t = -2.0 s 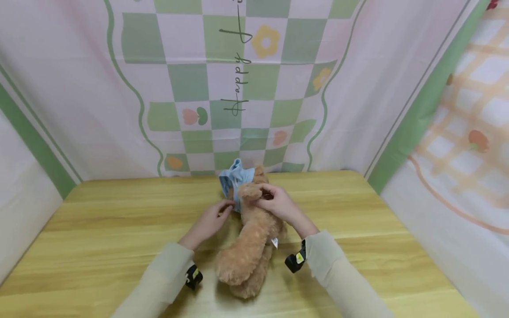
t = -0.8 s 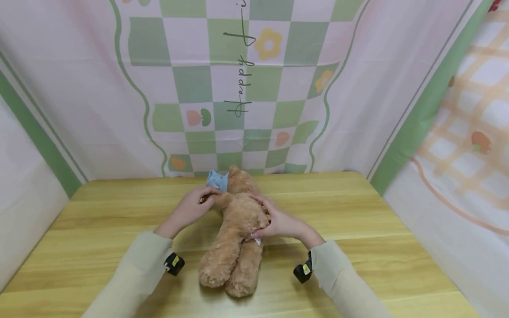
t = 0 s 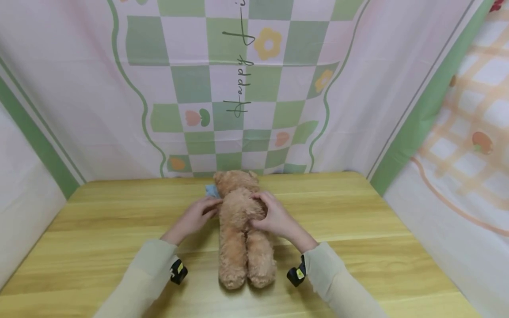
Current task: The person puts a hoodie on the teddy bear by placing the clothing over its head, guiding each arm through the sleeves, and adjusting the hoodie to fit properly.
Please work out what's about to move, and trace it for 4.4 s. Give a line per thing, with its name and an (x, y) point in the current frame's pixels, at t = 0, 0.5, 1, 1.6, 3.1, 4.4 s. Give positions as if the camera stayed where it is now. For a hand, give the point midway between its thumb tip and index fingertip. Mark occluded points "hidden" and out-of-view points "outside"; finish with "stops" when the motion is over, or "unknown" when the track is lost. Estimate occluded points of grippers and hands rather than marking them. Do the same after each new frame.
brown teddy bear: (239, 212) (234, 216) (238, 220) (242, 223) (239, 233) (238, 233)
small light blue hoodie: (212, 191) (209, 191) (208, 191) hidden (230, 187) (239, 191)
left hand: (231, 205) (233, 197) (243, 206) (242, 200) (237, 197) (243, 204)
right hand: (260, 209) (255, 203) (260, 188) (256, 189) (257, 197) (264, 203)

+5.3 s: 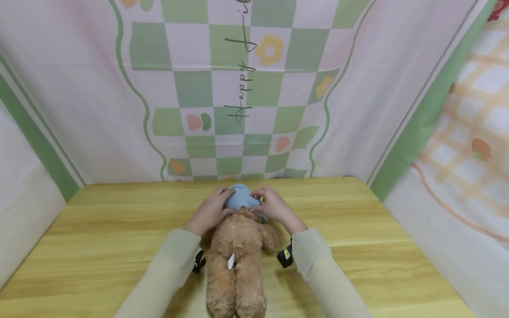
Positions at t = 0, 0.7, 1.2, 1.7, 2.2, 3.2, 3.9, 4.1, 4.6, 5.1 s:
small light blue hoodie: (241, 198) (242, 199) (242, 200) (242, 202) (243, 205) (244, 209) (244, 211) (243, 212) (243, 214) (248, 216)
left hand: (247, 200) (247, 205) (248, 205) (247, 204) (246, 207) (247, 203) (248, 205) (251, 211) stops
right hand: (260, 203) (260, 203) (259, 207) (262, 209) (261, 212) (260, 209) (260, 208) (261, 211) (258, 216) (257, 204)

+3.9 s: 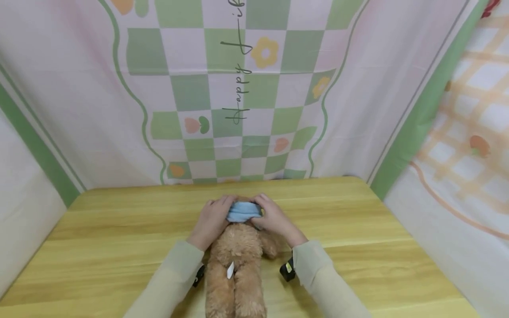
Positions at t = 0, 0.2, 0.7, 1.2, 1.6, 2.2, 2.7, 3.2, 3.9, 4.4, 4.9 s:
brown teddy bear: (237, 245) (237, 245) (236, 247) (236, 246) (238, 246) (242, 237) (239, 235) (242, 234) (250, 235) stops
small light blue hoodie: (243, 212) (242, 214) (243, 215) (247, 217) (250, 218) (251, 213) (242, 208) (241, 204) (247, 201) stops
left hand: (247, 207) (250, 212) (247, 213) (249, 211) (251, 211) (243, 211) (241, 205) (247, 223) (257, 218) (262, 225) (262, 228)
right hand: (259, 210) (260, 212) (258, 217) (256, 205) (257, 204) (267, 195) (265, 207) (262, 211) (269, 208) (276, 206) (272, 213)

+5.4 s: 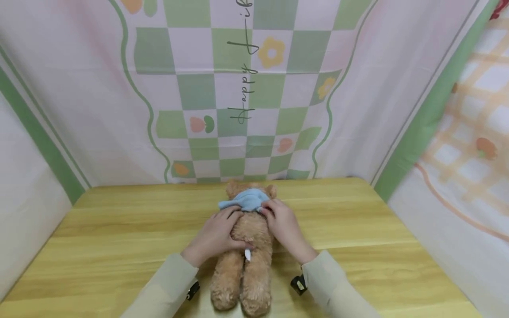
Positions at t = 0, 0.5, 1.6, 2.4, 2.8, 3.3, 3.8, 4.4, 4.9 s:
brown teddy bear: (251, 231) (246, 234) (246, 233) (244, 233) (245, 234) (243, 235) stops
left hand: (260, 228) (256, 227) (257, 228) (247, 230) (245, 232) (242, 227) (249, 225) (244, 214) (246, 221)
right hand: (270, 209) (264, 229) (268, 228) (272, 230) (276, 233) (277, 233) (263, 221) (258, 217) (258, 221)

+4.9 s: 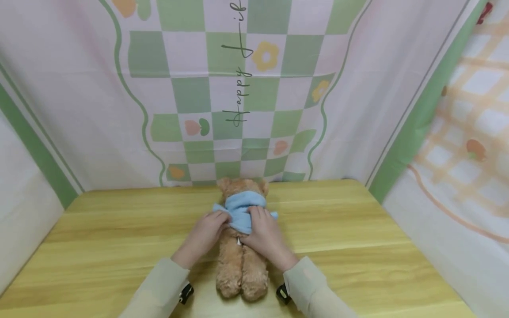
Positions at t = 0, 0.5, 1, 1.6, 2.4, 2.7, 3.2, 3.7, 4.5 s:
small light blue hoodie: (243, 209) (235, 204) (235, 202) (235, 204) (233, 204) (232, 202) (235, 206) (232, 206) (234, 202)
left hand: (242, 223) (234, 218) (236, 219) (238, 222) (233, 218) (226, 211) (228, 224) (226, 228) (252, 222)
right hand: (254, 223) (246, 222) (245, 217) (247, 225) (242, 226) (243, 222) (246, 219) (245, 218) (264, 215)

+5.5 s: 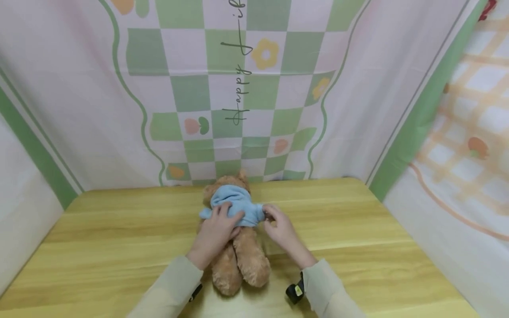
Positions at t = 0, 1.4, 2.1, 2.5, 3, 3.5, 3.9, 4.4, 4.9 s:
left hand: (253, 221) (259, 227) (260, 225) (262, 228) (263, 225) (263, 219) (260, 220) (258, 224) (230, 223)
right hand: (271, 215) (273, 210) (264, 217) (274, 207) (266, 207) (271, 215) (275, 205) (278, 204) (244, 223)

